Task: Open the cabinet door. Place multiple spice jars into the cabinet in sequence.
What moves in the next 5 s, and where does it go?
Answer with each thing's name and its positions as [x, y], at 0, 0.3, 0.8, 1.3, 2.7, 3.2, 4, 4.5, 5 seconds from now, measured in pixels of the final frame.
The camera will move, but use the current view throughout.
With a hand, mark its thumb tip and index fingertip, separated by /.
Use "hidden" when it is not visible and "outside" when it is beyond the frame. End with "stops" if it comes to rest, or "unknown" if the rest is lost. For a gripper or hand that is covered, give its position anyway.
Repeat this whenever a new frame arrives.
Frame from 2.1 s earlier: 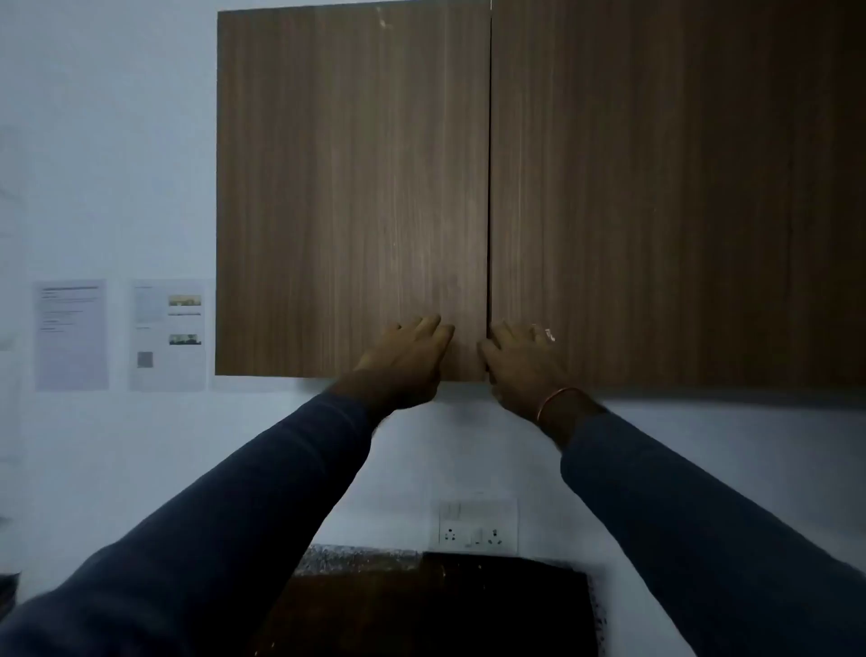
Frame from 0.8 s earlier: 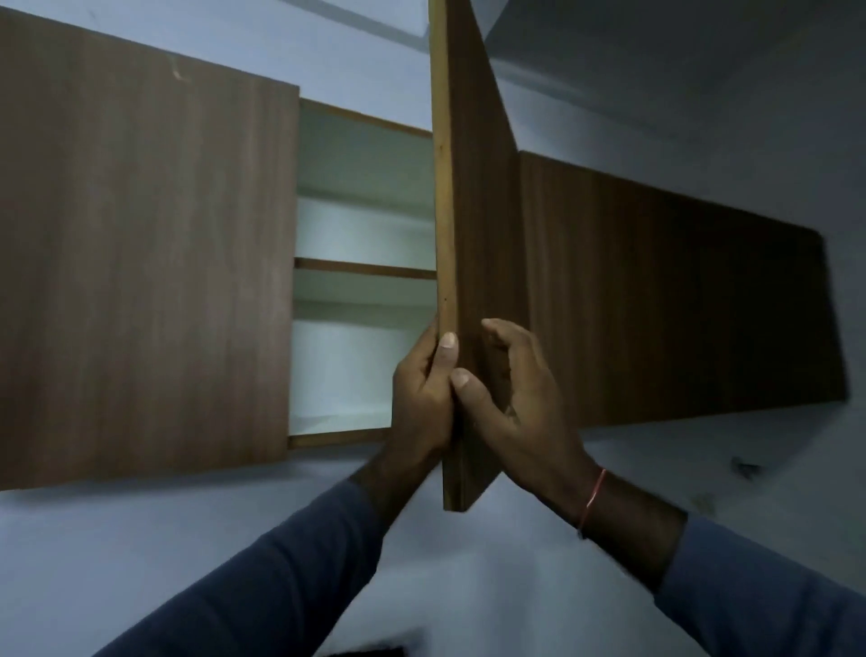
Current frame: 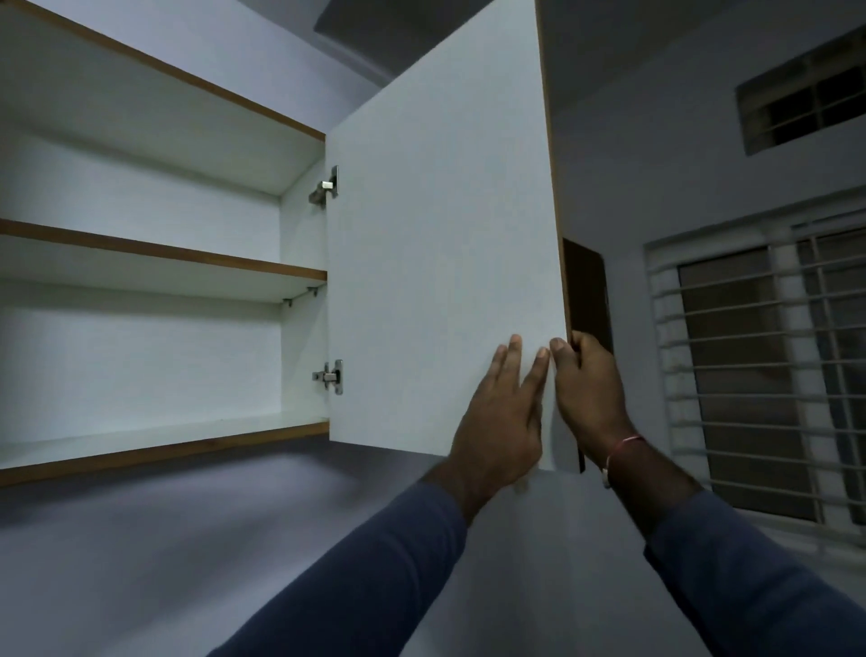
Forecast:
wooden cabinet door: [453, 244] [415, 260] [415, 260] [415, 260] hidden hidden hidden hidden hidden
left hand: [540, 396]/[542, 342] [486, 396]/[489, 371] [31, 426]/[51, 390] outside unknown
right hand: [559, 340]/[547, 339] [503, 353]/[505, 334] [81, 389]/[72, 415] outside unknown

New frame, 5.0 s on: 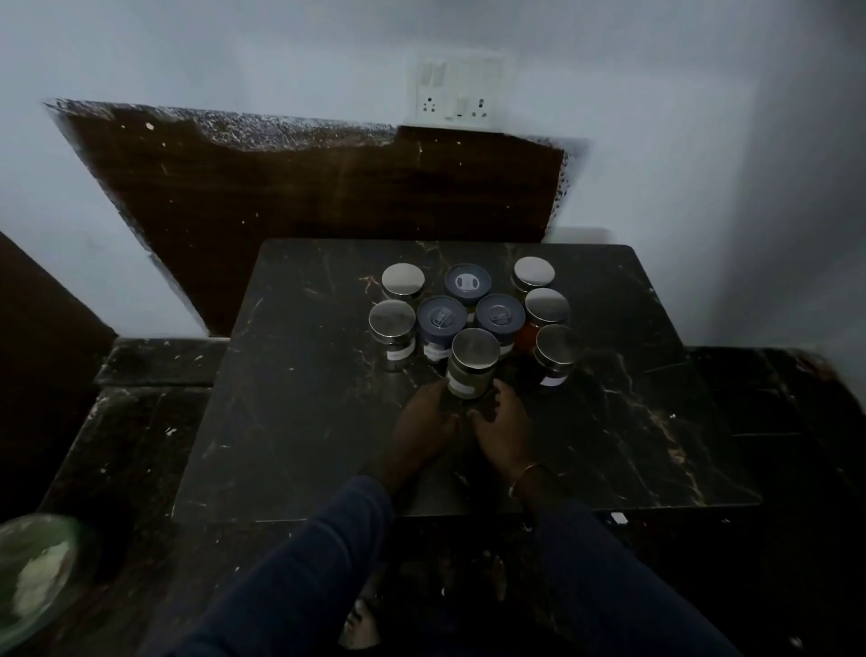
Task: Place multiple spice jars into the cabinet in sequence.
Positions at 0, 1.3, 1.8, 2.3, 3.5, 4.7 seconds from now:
silver-lidded fennel jar: [472, 363] [469, 354] [468, 306] [469, 244] outside outside
left hand: [455, 415]/[451, 382] [476, 365]/[457, 345] [427, 283]/[453, 284] [445, 248]/[461, 211] outside outside
right hand: [466, 414]/[492, 381] [451, 402]/[465, 340] [475, 282]/[479, 263] [478, 215]/[470, 211] outside outside

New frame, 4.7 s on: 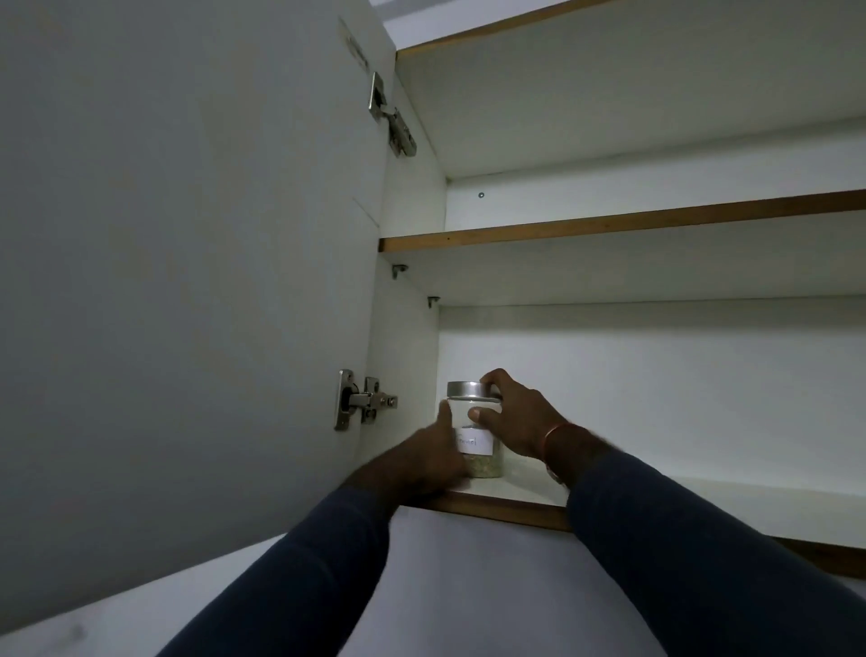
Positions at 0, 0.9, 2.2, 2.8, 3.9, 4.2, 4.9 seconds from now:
silver-lidded fennel jar: [474, 429] [444, 420] stops
left hand: [472, 463]/[445, 394] [463, 463]/[455, 469] outside unknown
right hand: [471, 411]/[480, 391] [455, 403]/[450, 373] outside unknown

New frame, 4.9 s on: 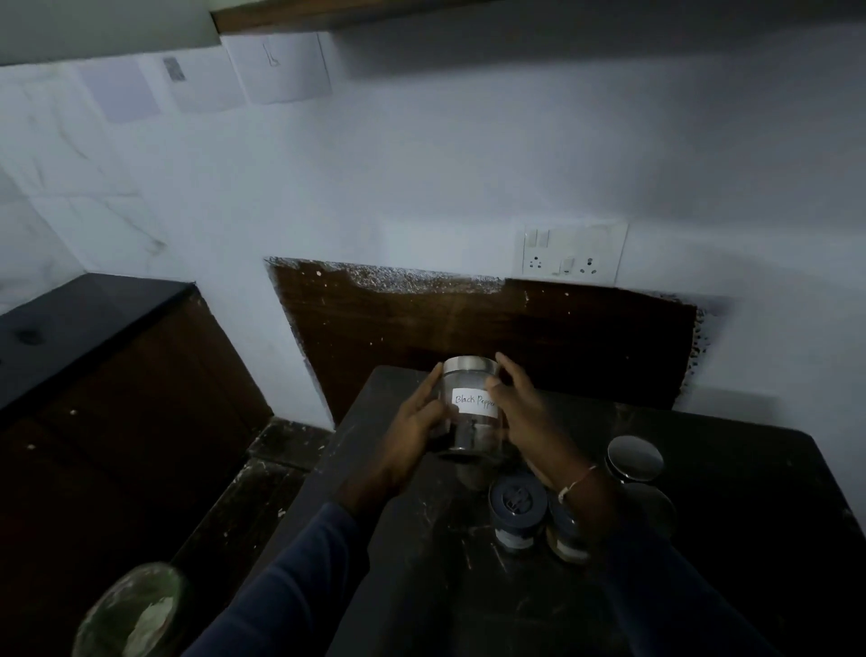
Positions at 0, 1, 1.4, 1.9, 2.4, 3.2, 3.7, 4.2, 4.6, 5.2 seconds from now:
silver-lidded black pepper jar: [471, 406] outside outside outside outside outside stops
gray-lidded black pepper jar: [517, 512] [517, 512] [517, 512] [517, 512] [517, 512] [517, 512] [517, 512] [516, 505] [502, 502] [488, 504]
gray-lidded spice jar: [567, 535] hidden hidden hidden hidden hidden hidden [560, 500] [540, 516] [507, 505]
left hand: [456, 405]/[449, 362] outside outside/[333, 0] outside outside/[346, 2] [333, 18]/[358, 27] [477, 511]/[490, 500] [507, 529]/[506, 496] [497, 519]/[494, 512] [471, 474]/[466, 481]
right hand: [488, 378]/[491, 352] outside outside outside outside [341, 55]/[343, 69] [519, 498]/[530, 485] [571, 544]/[573, 529] [559, 550]/[559, 553] [520, 488]/[518, 491]

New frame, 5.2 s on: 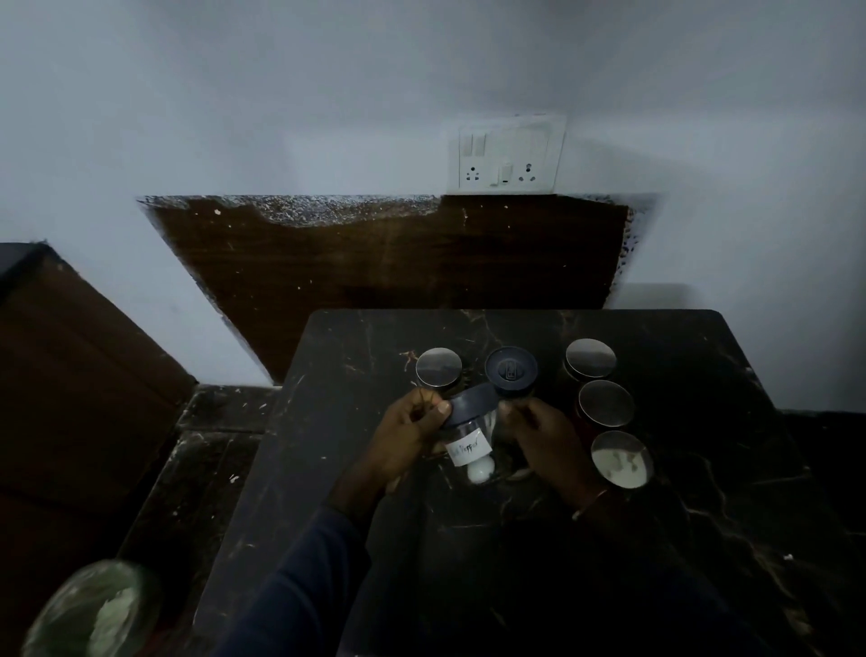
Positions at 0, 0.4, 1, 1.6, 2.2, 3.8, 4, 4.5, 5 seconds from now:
silver-lidded cinnamon jar: [438, 371] [438, 371] [438, 371] [438, 371] [445, 375] outside outside outside outside
gray-lidded black pepper jar: [470, 431] [492, 379] [449, 448] [447, 451] stops
left hand: [451, 406]/[447, 414] [454, 357]/[462, 340] [464, 475]/[435, 415] [465, 473]/[439, 413] [457, 389]/[438, 340] outside outside outside outside
right hand: [501, 409]/[498, 412] [516, 365]/[483, 355] [468, 464]/[468, 415] [470, 446]/[470, 426] [498, 417]/[499, 415] outside unknown

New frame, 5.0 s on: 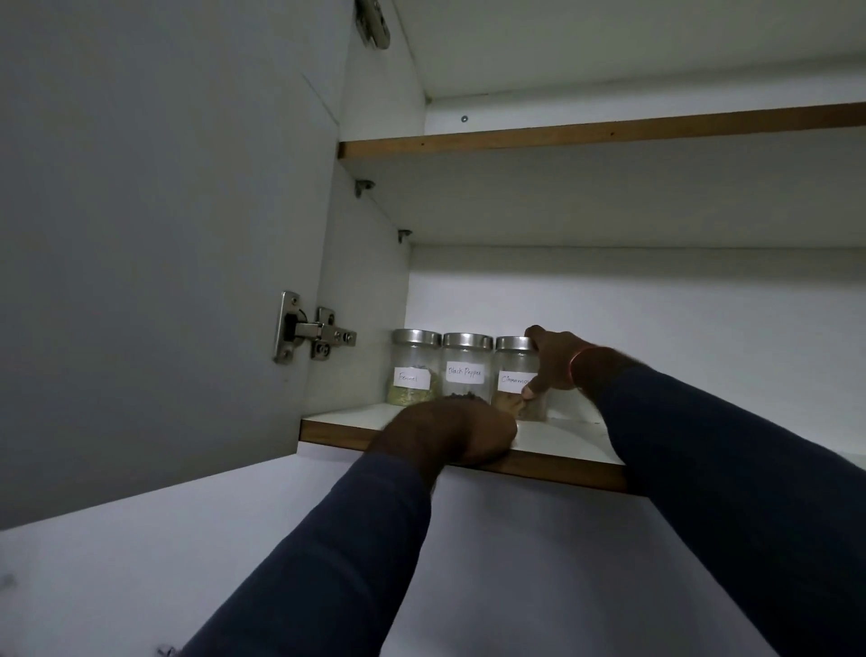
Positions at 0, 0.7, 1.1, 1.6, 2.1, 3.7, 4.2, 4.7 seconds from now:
silver-lidded cinnamon jar: [518, 378] [539, 367] stops
silver-lidded jar of dark cloves: hidden hidden hidden hidden hidden [652, 392] [605, 386] [580, 383]
left hand: [487, 422]/[477, 435] [500, 397]/[484, 415] unknown
right hand: [522, 397]/[530, 348] [564, 400]/[582, 428] outside unknown

